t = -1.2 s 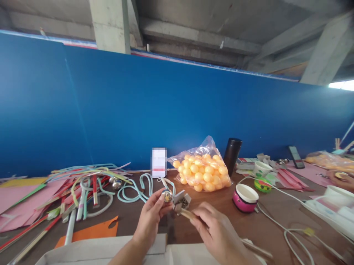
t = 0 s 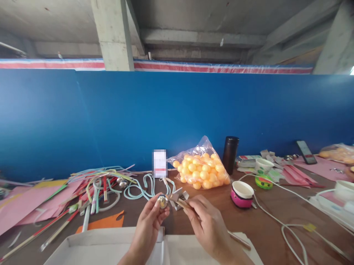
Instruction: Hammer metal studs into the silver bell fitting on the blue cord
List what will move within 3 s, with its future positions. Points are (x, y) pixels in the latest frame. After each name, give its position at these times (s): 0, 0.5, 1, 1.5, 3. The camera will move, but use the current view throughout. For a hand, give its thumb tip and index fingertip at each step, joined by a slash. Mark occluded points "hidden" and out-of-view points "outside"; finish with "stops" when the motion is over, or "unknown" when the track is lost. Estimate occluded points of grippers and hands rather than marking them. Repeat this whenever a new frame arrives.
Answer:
right hand: (190, 209)/(185, 206) (186, 213)/(181, 210) stops

